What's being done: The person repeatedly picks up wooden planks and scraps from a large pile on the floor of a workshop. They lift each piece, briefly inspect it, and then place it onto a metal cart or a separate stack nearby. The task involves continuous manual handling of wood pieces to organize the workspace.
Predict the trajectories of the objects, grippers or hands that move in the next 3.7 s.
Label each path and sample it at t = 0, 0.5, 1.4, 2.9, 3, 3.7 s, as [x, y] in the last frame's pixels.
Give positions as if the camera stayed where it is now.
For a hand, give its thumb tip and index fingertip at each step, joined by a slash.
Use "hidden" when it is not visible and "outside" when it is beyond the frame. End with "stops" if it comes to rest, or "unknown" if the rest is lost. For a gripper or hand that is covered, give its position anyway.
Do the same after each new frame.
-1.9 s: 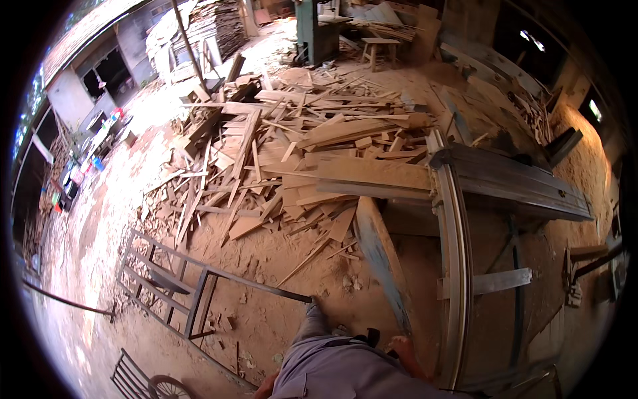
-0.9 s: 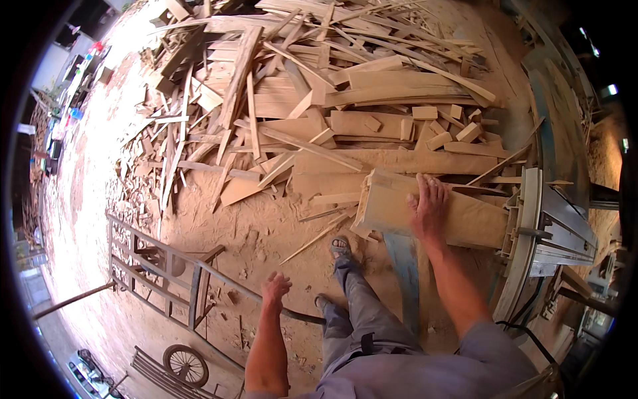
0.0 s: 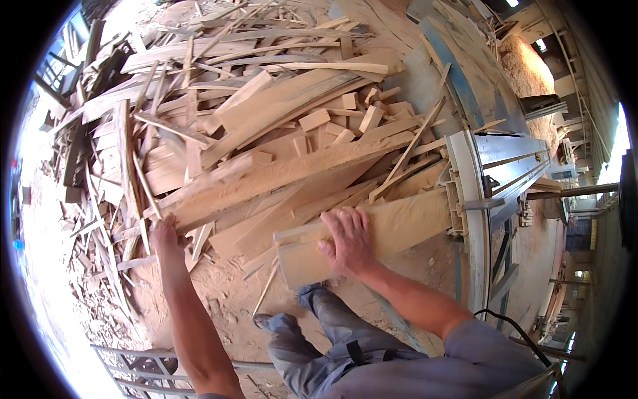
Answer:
long rough-edged wooden plank: [289, 178] [155, 325] [138, 396] hidden hidden [140, 376]
long narrow wooden plank: [289, 206] hidden hidden [322, 184] [325, 178] [206, 261]
left hand: [170, 213]/[172, 220] [126, 376]/[123, 372] outside [264, 233]/[256, 230] [259, 232]/[250, 230] [135, 341]/[128, 341]
right hand: [324, 243]/[328, 215] [204, 277]/[192, 278] [144, 394]/[139, 387] [325, 258]/[338, 231] [324, 258]/[337, 231] [221, 310]/[219, 299]

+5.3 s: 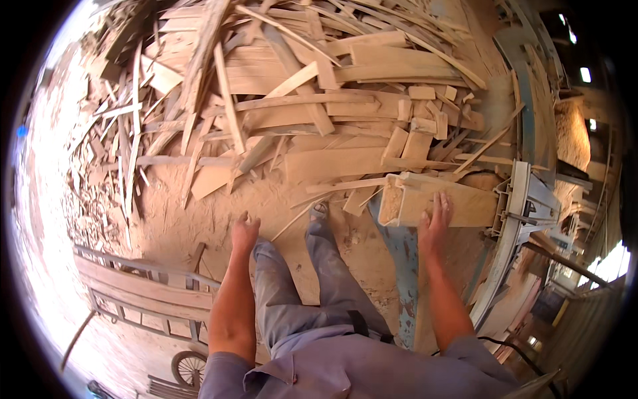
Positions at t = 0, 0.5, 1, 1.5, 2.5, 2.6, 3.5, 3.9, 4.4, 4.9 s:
smooth tan wooden plank: [344, 163] [362, 153] [328, 150] [198, 324] [122, 298] stops
long slim wooden slat: hidden hidden hidden hidden hidden hidden [379, 64] [379, 64] [408, 65] [391, 27]
left hand: [256, 220]/[245, 213] [320, 167]/[311, 158] [233, 152]/[227, 145] [157, 348]/[161, 363] [196, 327]/[203, 326] [195, 309]/[197, 309] [350, 127]/[346, 105] [340, 82]/[347, 60] [382, 55]/[378, 57] [361, 64]/[369, 43]
right hand: [428, 212]/[438, 195] [422, 218]/[433, 201] [425, 214]/[435, 197] [259, 282]/[258, 263] [266, 269]/[262, 257] [288, 257]/[281, 244] [425, 199]/[439, 192] [427, 201]/[438, 194] [430, 207]/[437, 199] [430, 206]/[437, 199]

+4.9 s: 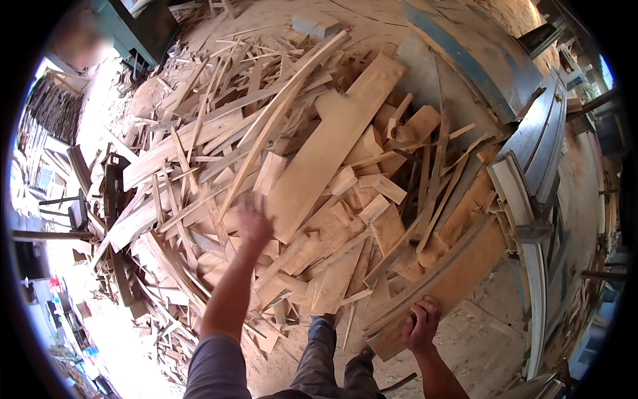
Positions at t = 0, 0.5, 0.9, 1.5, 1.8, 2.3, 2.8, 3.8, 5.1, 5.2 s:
wide wooden board: [334, 145] [327, 144] [313, 201] [324, 348] [330, 379] [260, 387] outside stops
left hand: [275, 220]/[262, 195] [287, 221]/[285, 196] [268, 299]/[275, 285] outside outside outside outside [321, 297]/[310, 284] [311, 264]/[305, 242] [308, 270]/[302, 245]
right hand: [411, 318]/[414, 308] [412, 318]/[415, 307] [413, 312]/[416, 300] [342, 343]/[333, 335] [331, 377]/[320, 376] outside outside/[275, 394] [418, 317]/[431, 296] stops

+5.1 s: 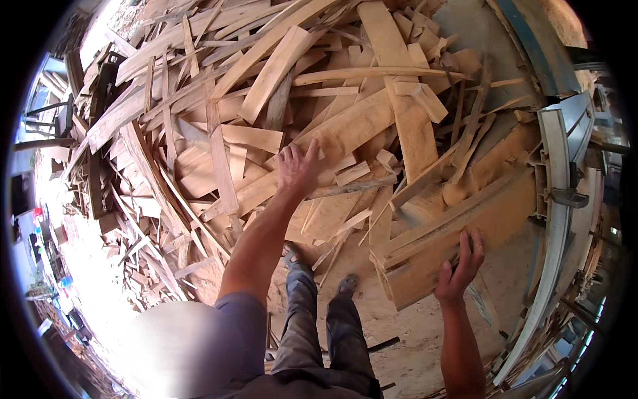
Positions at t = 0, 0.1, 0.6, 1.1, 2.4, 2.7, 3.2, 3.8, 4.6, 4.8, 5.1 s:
tapered wooden plank with knot hole: [324, 145] [332, 143] [291, 164] [249, 306] [207, 356] [215, 377] [228, 379] stops
flat golden wooden board: [401, 90] [401, 90] [401, 90] [401, 90] [401, 90] [401, 90] [401, 90] [401, 90] [401, 90] [408, 78] [385, 70]
left hand: [315, 172]/[315, 142] [311, 177]/[313, 141] [225, 240]/[226, 182] [233, 396]/[213, 382] [235, 396]/[215, 392] outside [247, 381]/[240, 384] [255, 329]/[239, 319] [381, 190]/[384, 179] [402, 190]/[404, 180] [349, 177]/[335, 182]
right hand: [448, 262]/[465, 234] [446, 262]/[464, 234] [444, 258]/[465, 233] [313, 343]/[306, 315] [226, 392]/[220, 381] [246, 367]/[242, 356] [256, 345]/[250, 331] [446, 259]/[453, 244] [442, 242]/[460, 227] [447, 244]/[462, 230] [451, 244]/[465, 231]

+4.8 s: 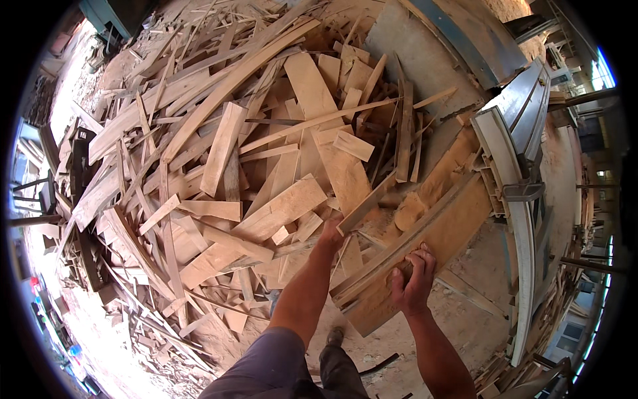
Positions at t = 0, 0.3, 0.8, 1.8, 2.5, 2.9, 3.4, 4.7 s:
flat golden wooden board: [327, 135] [300, 143] [248, 235] outside outside outside outside outside
left hand: [357, 226]/[358, 216] [301, 230]/[291, 236] [234, 342]/[231, 339] outside outside outside outside outside
right hand: [398, 271]/[409, 256] [402, 270]/[412, 256] [400, 258]/[409, 244] [287, 366]/[280, 358] outside [272, 375]/[268, 370] [286, 357]/[283, 353] [276, 215]/[285, 202]

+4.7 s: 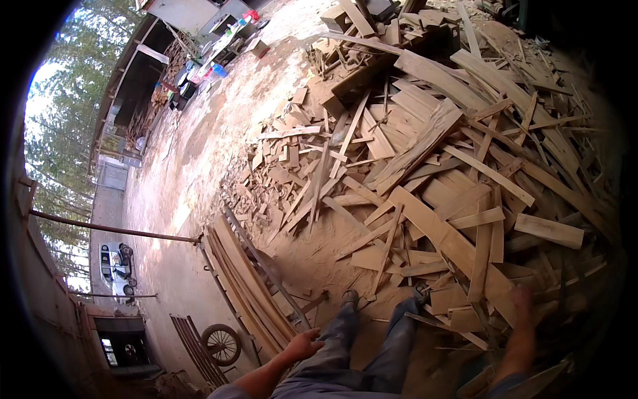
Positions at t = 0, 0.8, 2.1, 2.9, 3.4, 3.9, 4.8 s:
pale bark-edged wooden plank: [456, 246] [454, 298] [266, 292] [253, 301] [244, 296] [237, 292] [240, 288]
left hand: [323, 343]/[318, 330] [365, 335]/[371, 323] [256, 323]/[266, 319] [239, 335]/[250, 328] [245, 337]/[253, 324] [260, 346]/[247, 340] [308, 315]/[307, 304]
right hand: [513, 287]/[519, 288] [512, 338]/[524, 344] [267, 335]/[270, 328] [263, 332]/[269, 339] [273, 341]/[283, 343] [351, 322]/[355, 320] [407, 328]/[410, 326]

